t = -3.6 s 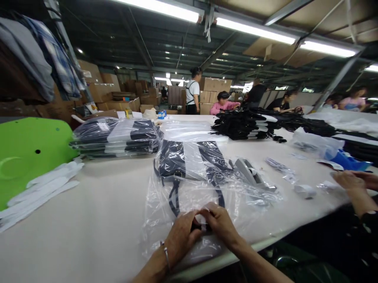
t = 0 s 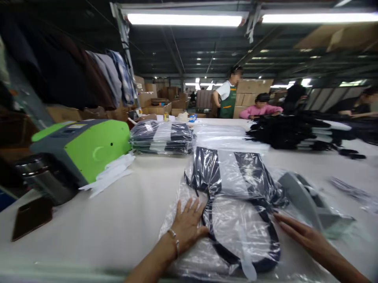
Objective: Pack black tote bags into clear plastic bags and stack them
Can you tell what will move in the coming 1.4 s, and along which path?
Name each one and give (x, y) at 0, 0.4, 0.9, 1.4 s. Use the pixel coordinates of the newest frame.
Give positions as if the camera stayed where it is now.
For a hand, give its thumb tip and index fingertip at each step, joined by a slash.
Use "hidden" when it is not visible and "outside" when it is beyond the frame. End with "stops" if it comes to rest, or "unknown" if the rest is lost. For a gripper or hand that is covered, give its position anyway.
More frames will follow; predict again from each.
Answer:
clear plastic bag: (233, 212) (241, 210) (234, 201) (251, 202)
left hand: (212, 230)/(205, 205) (270, 251)/(278, 235) outside outside/(350, 266)
right hand: (283, 223)/(280, 215) (364, 242)/outside (333, 219)/(346, 225) (343, 219)/(354, 225)

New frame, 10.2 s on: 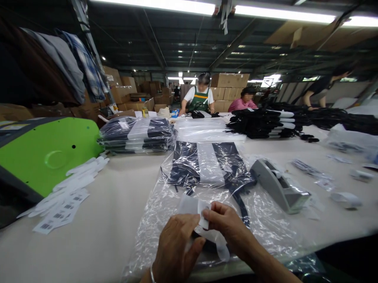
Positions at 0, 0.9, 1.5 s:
white barcode label sheet: (192, 211) (198, 215) (195, 218)
left hand: (198, 234)/(200, 214) (199, 210)/(197, 220) (196, 210)/(191, 222)
right hand: (202, 213)/(208, 219) (201, 212)/(206, 213) (201, 207)/(204, 208)

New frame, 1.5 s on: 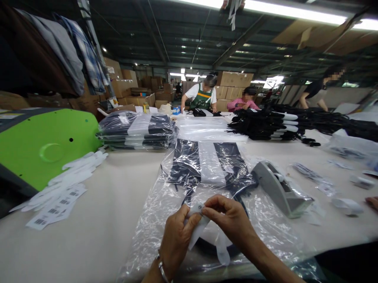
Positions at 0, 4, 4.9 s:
clear plastic bag: (213, 197) (212, 206) (206, 194)
white barcode label sheet: (197, 221) (56, 210) hidden
left hand: (198, 212)/(192, 224) (129, 174)/(124, 163) (161, 168)/(155, 168)
right hand: (203, 210)/(206, 211) (227, 184)/(224, 171) (191, 149)/(191, 146)

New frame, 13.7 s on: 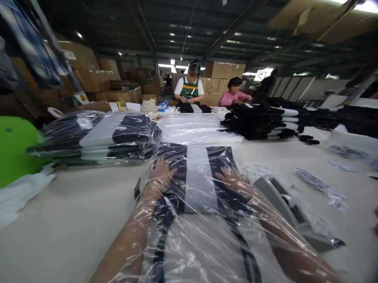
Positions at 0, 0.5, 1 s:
clear plastic bag: (201, 220) (210, 235) (206, 264)
left hand: (174, 169)/(168, 162) (163, 211)/(160, 193) outside/(144, 263)
right hand: (218, 171)/(222, 168) (251, 184)/(240, 188) unknown

